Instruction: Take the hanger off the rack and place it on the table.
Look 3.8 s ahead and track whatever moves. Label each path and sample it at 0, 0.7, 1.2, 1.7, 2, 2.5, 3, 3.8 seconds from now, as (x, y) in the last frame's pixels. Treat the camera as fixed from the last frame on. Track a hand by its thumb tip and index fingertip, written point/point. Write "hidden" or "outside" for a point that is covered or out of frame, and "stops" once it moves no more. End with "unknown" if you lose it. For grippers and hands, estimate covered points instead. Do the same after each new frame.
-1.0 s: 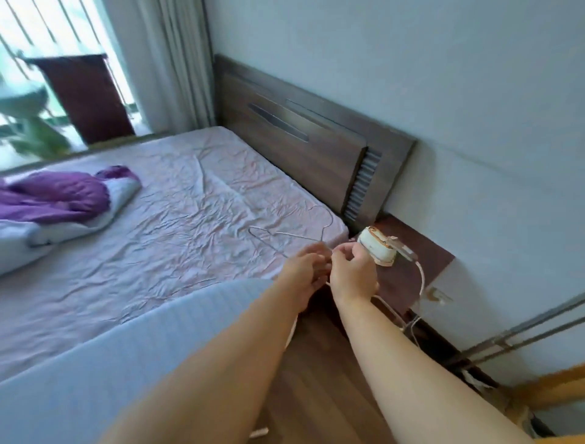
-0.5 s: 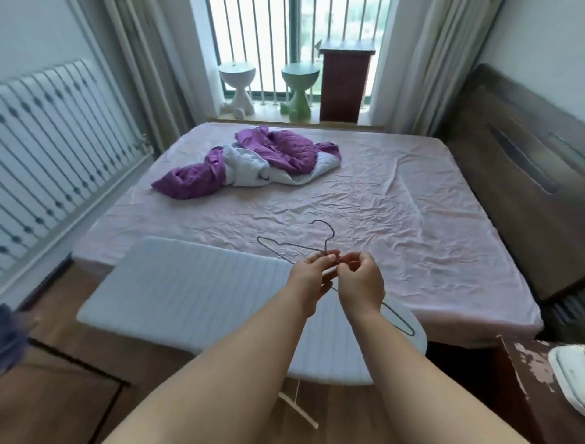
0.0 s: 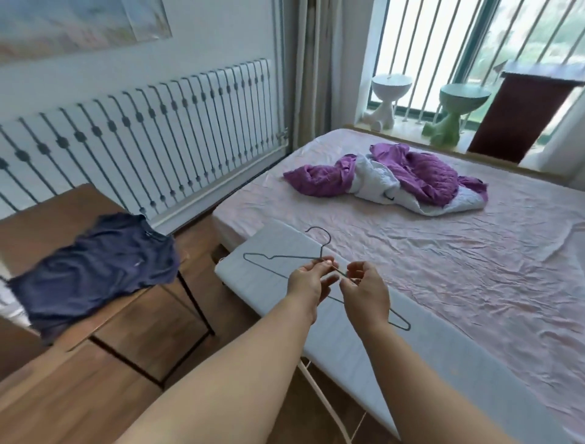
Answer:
thin metal wire clothes hanger: (321, 263) (193, 227) (112, 225) (24, 225) (3, 230) outside outside outside
left hand: (330, 266)/(336, 262) (199, 230)/(203, 223) (115, 225)/(124, 221) (27, 226)/(37, 222) (7, 231)/(17, 226) outside outside outside
right hand: (339, 277)/(345, 269) (217, 235)/(214, 235) (143, 228)/(139, 228) (54, 234)/(49, 233) (31, 238)/(28, 238) (20, 233)/(25, 235) outside (11, 217)/(11, 215)

